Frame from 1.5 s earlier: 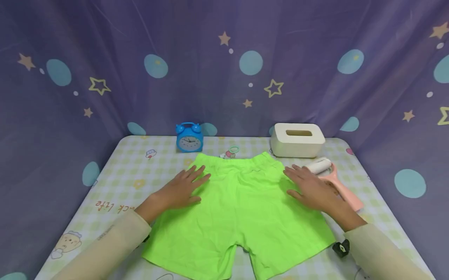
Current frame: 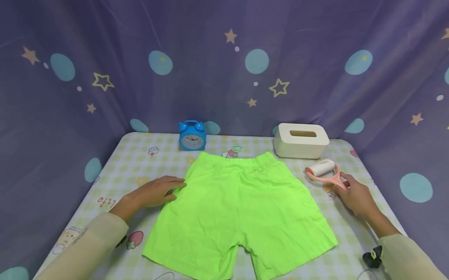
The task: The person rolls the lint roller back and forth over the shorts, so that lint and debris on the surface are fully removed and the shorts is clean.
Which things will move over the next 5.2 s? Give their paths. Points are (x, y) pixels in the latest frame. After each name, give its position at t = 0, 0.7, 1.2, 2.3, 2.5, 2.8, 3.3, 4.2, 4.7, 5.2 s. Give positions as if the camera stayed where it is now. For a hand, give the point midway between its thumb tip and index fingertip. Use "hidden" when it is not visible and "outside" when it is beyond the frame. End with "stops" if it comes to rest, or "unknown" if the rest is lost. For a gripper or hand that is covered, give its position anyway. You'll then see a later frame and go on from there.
pink lint roller with white roll: (326, 170) (325, 168) (291, 158) (204, 162) (202, 162) (203, 163) (203, 163) (219, 167) (232, 167) (248, 168)
right hand: (333, 179) (332, 181) (302, 166) (212, 162) (210, 162) (210, 163) (210, 163) (226, 163) (241, 169) (257, 168)

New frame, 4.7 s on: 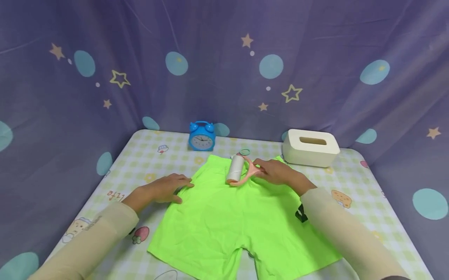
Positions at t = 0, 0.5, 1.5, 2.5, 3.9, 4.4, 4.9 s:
pink lint roller with white roll: (240, 170) (256, 171) (285, 175) (301, 180) (301, 183) (290, 184) (266, 187)
right hand: (249, 172) (265, 172) (294, 176) (312, 181) (309, 181) (298, 181) (276, 183)

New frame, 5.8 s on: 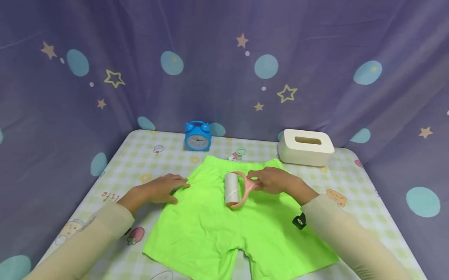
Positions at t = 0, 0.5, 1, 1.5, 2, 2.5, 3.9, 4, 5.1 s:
pink lint roller with white roll: (236, 189) (217, 189) (208, 189) (206, 190) (197, 189) (194, 188) (184, 186) stops
left hand: (180, 194) (180, 194) (179, 194) (179, 194) (178, 192) (177, 191) (171, 188) stops
right hand: (245, 188) (226, 188) (217, 188) (212, 187) (204, 187) (200, 185) (191, 186) (189, 186) (194, 193)

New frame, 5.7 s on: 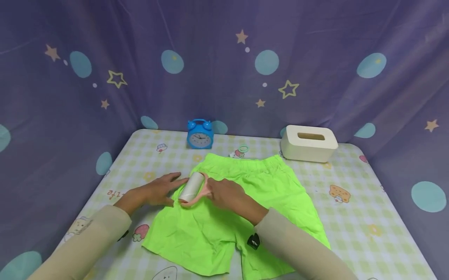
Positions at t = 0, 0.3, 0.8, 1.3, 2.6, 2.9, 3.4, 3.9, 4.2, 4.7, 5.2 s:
pink lint roller with white roll: (196, 189) (202, 191) (223, 197) (251, 202) (322, 214) (318, 214) (298, 214) (273, 215) (254, 216) (223, 218) (192, 223)
right hand: (204, 194) (211, 197) (234, 200) (264, 205) (332, 214) (327, 214) (308, 212) (284, 214) (265, 214) (235, 217) (202, 220)

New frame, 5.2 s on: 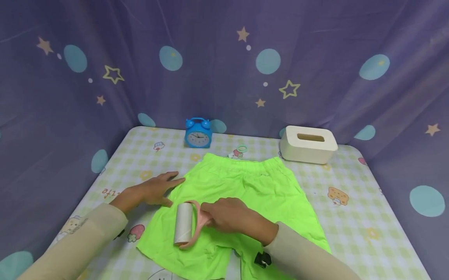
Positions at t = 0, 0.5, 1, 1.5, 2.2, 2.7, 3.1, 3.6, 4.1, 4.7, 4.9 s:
pink lint roller with white roll: (189, 224) (168, 228) (150, 231) (150, 232) (181, 235) (210, 238) (228, 241) (249, 245) (275, 248) (312, 249) (329, 251)
right hand: (200, 221) (178, 225) (162, 230) (164, 234) (194, 237) (225, 242) (241, 244) (261, 246) (288, 247) (326, 247) (345, 250)

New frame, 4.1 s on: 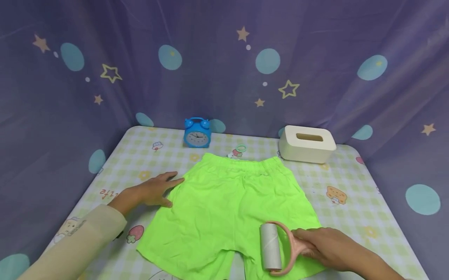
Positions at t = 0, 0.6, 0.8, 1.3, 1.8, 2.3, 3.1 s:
pink lint roller with white roll: (276, 247) (312, 248) (329, 250) (339, 250) (336, 243) (332, 198) (331, 187)
right hand: (289, 246) (326, 246) (345, 249) (356, 254) (353, 246) (348, 211) (342, 200)

